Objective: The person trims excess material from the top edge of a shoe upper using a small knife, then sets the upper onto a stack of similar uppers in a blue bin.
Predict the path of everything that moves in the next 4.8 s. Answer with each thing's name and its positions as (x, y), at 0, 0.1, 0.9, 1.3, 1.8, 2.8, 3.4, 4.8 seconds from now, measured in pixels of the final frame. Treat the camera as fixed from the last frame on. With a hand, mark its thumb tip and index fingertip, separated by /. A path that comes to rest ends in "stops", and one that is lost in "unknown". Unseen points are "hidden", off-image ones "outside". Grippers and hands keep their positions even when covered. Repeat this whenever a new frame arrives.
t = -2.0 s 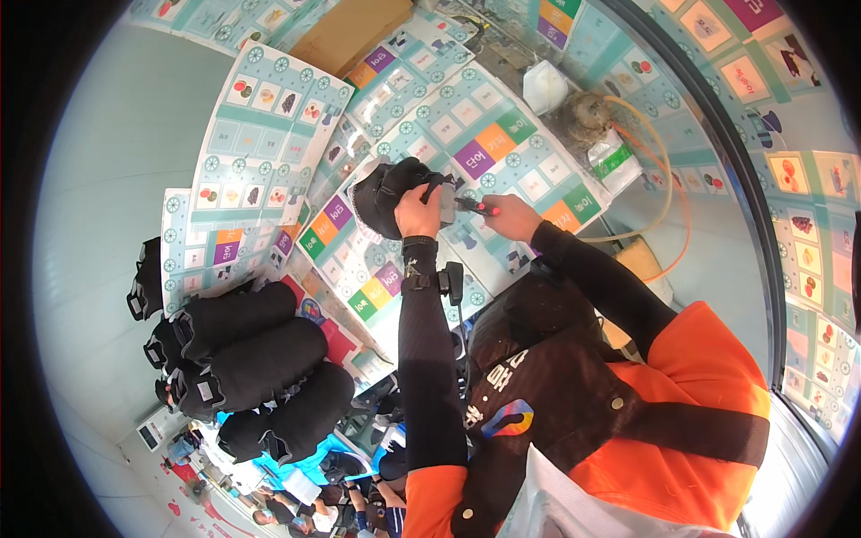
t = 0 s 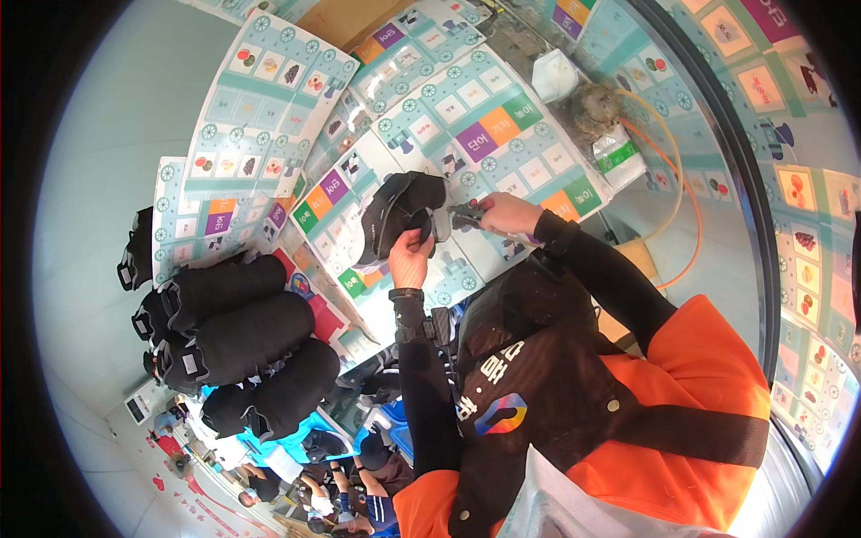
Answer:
black shoe upper with grey lining: (404, 213) (400, 215) (417, 228) (416, 241) (409, 224) (381, 195) (375, 188) (406, 247)
red-handled metal tool with hose: (468, 215) (467, 221) (528, 153) (528, 153) (531, 152) (502, 192) (511, 171) (515, 151)
left hand: (431, 239)/(421, 232) (425, 239)/(415, 234) (382, 280)/(373, 263) (375, 294)/(368, 277) (360, 242)/(361, 237) (339, 221)/(341, 210) (326, 202)/(330, 192) (383, 270)/(377, 268)
right hand: (489, 229)/(498, 229) (489, 231)/(494, 233) (454, 198)/(456, 189) (425, 196)/(435, 198) (540, 171)/(539, 151) (515, 210)/(508, 199) (526, 187)/(513, 181) (530, 169)/(518, 147)

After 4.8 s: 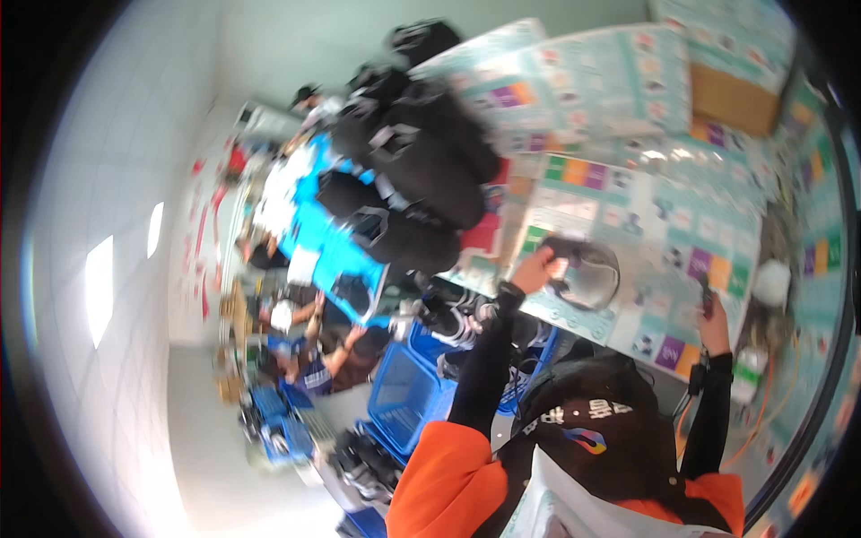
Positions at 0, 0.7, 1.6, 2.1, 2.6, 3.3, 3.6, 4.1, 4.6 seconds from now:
black shoe upper with grey lining: (583, 270) (227, 293) hidden hidden hidden hidden hidden hidden hidden
black shoe upper with grey lining: (408, 242) (408, 242) (419, 266) (576, 305) (585, 305) (601, 261) (612, 260) (639, 230) (624, 251)
red-handled metal tool with hose: (705, 293) (675, 266) (702, 275) (702, 275) (702, 275) (702, 275) (696, 273) (701, 275) (668, 292)
left hand: (559, 267)/(554, 261) (206, 333)/(197, 321) (346, 284)/(338, 282) (530, 294)/(532, 277) (544, 271)/(548, 274) (560, 263)/(561, 241) (615, 238)/(608, 230) (631, 248)/(628, 226) (619, 249)/(617, 238)
right hand: (700, 314)/(707, 293) (665, 277)/(665, 265) (512, 292)/(495, 250) (576, 293)/(582, 273) (613, 281)/(615, 284) (654, 265)/(661, 255) (690, 296)/(702, 281) (689, 299)/(697, 290) (666, 312)/(665, 296)

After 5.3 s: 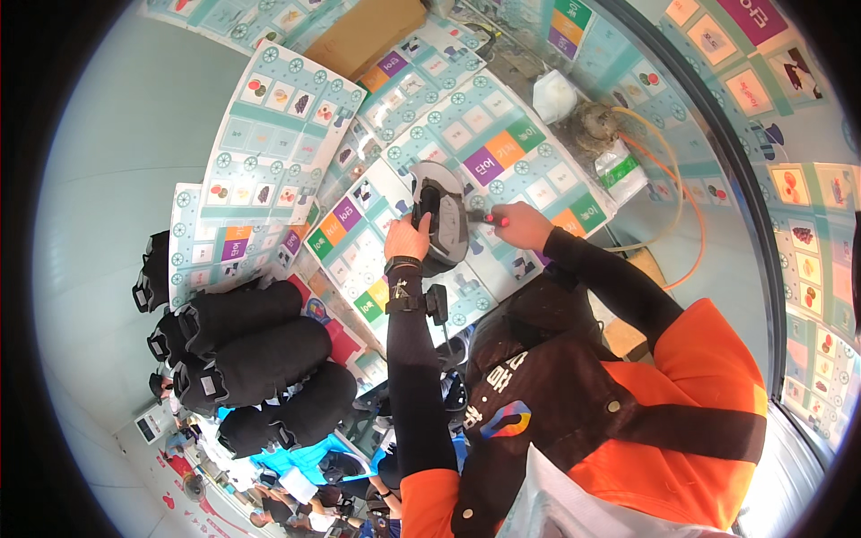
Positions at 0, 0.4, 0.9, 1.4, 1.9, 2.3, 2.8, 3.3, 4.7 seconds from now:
black shoe upper with grey lining: (440, 215) (442, 215) (442, 222) (441, 229) (431, 208) (436, 218) (434, 222) (426, 217) (425, 229)
red-handled metal tool with hose: (486, 218) (486, 213) (487, 232) (490, 235) (475, 217) (478, 226) (479, 230) (472, 214) (470, 217)
left hand: (430, 215)/(413, 219) (427, 183)/(401, 178) (434, 174)/(410, 168) (416, 192)/(408, 181) (402, 204)/(396, 184) (426, 202)/(414, 200) (419, 210)/(411, 209) (413, 232)/(406, 223) (418, 259)/(408, 244)
right hand: (499, 229)/(497, 222) (498, 225)/(493, 220) (500, 243)/(498, 241) (504, 248)/(500, 245) (492, 229)/(489, 226) (495, 231)/(491, 229) (496, 233)/(491, 229) (489, 223)/(488, 220) (485, 229)/(484, 226)

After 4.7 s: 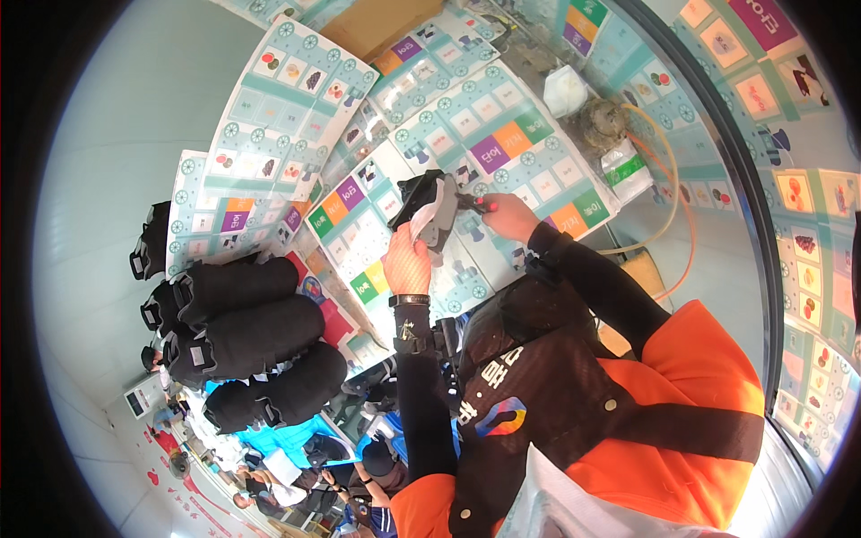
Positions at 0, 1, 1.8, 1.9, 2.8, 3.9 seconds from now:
black shoe upper with grey lining: (426, 211) (424, 228) (425, 226) (426, 226) (449, 221) (339, 274)
red-handled metal tool with hose: (472, 203) (463, 221) (468, 233) (468, 238) (544, 210) (526, 186)
left hand: (418, 241)/(408, 225) (413, 265)/(401, 252) (422, 267)/(410, 253) (424, 267)/(411, 253) (412, 226)/(413, 217) (346, 266)/(347, 260)
right hand: (487, 216)/(486, 213) (477, 238)/(486, 244) (484, 247)/(492, 253) (485, 255)/(494, 261) (541, 233)/(543, 227) (534, 204)/(528, 198)

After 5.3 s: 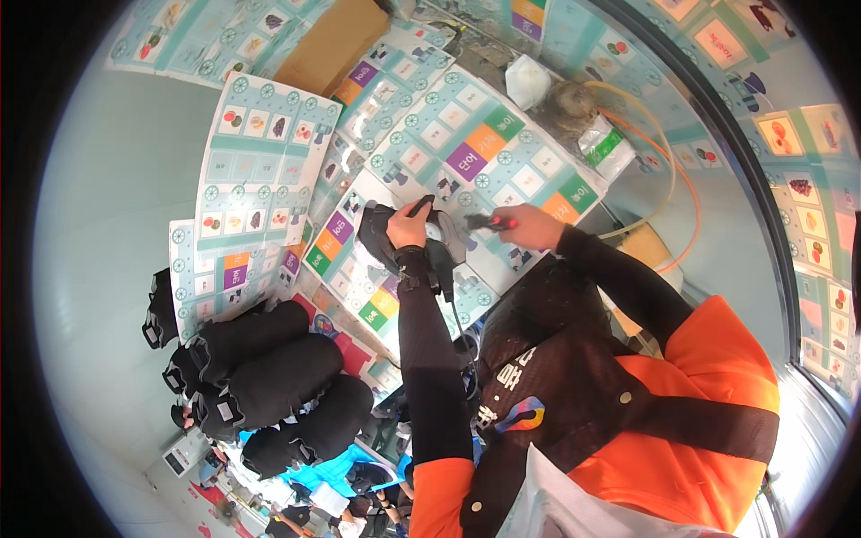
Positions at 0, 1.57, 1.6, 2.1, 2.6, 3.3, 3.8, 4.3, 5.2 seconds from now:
black shoe upper with grey lining: (410, 238) (390, 212) (391, 210) (392, 213) (403, 241) (407, 255) (396, 267) (422, 265) (396, 279)
red-handled metal tool with hose: (488, 222) (469, 221) (468, 219) (472, 216) (468, 229) (467, 243) (494, 200) (509, 172) (509, 172)
left hand: (426, 202)/(417, 200) (428, 200)/(421, 187) (432, 195)/(424, 184) (436, 201)/(428, 190) (433, 250)/(424, 243) (442, 268)/(427, 258) (410, 291)/(399, 285) (398, 313)/(382, 300) (361, 329)/(351, 314)
right hand: (504, 235)/(499, 228) (488, 230)/(484, 225) (488, 228)/(483, 223) (486, 225)/(486, 222) (487, 238)/(486, 235) (490, 250)/(496, 248) (507, 217)/(505, 206) (453, 241)/(467, 239) (427, 247)/(426, 254)

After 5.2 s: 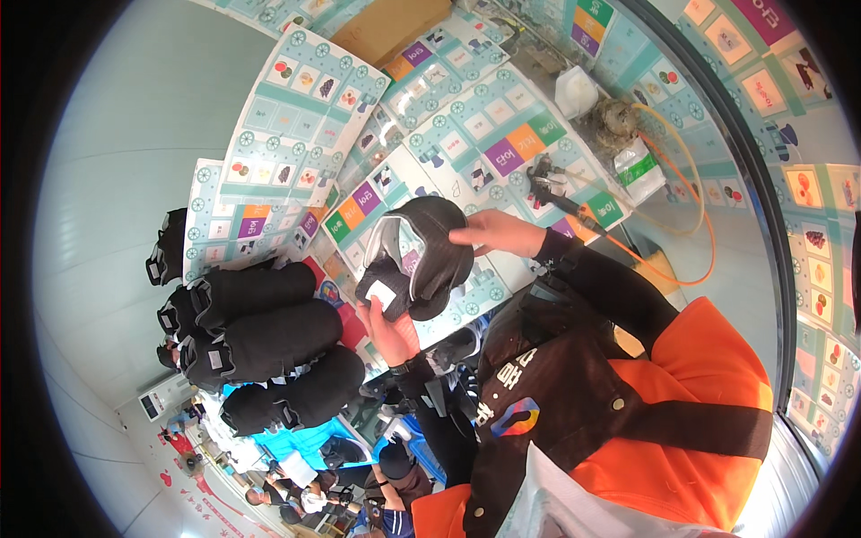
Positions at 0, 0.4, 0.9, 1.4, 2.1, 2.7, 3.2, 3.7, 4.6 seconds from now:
black shoe upper with grey lining: (418, 256) (413, 255) (413, 226) (415, 211) (410, 207) (411, 211) (418, 217) (403, 261) (237, 499)
red-handled metal tool with hose: (546, 174) (546, 174) (538, 166) (514, 215) (535, 192) (544, 193) (538, 192) (498, 199) (500, 209)
left hand: (373, 299)/(365, 282) (369, 290)/(366, 281) (377, 244)/(373, 245) (380, 229)/(376, 232) (364, 229)/(359, 225) (366, 226)/(362, 215) (380, 229)/(378, 220) (374, 293)/(369, 284) (285, 436)/(271, 443)
right hand: (455, 230)/(451, 237) (524, 214)/(522, 191) (544, 187)/(541, 168) (526, 233)/(518, 220) (545, 211)/(535, 204) (550, 206)/(542, 200) (545, 207)/(532, 200) (518, 211)/(504, 203) (510, 217)/(502, 206)

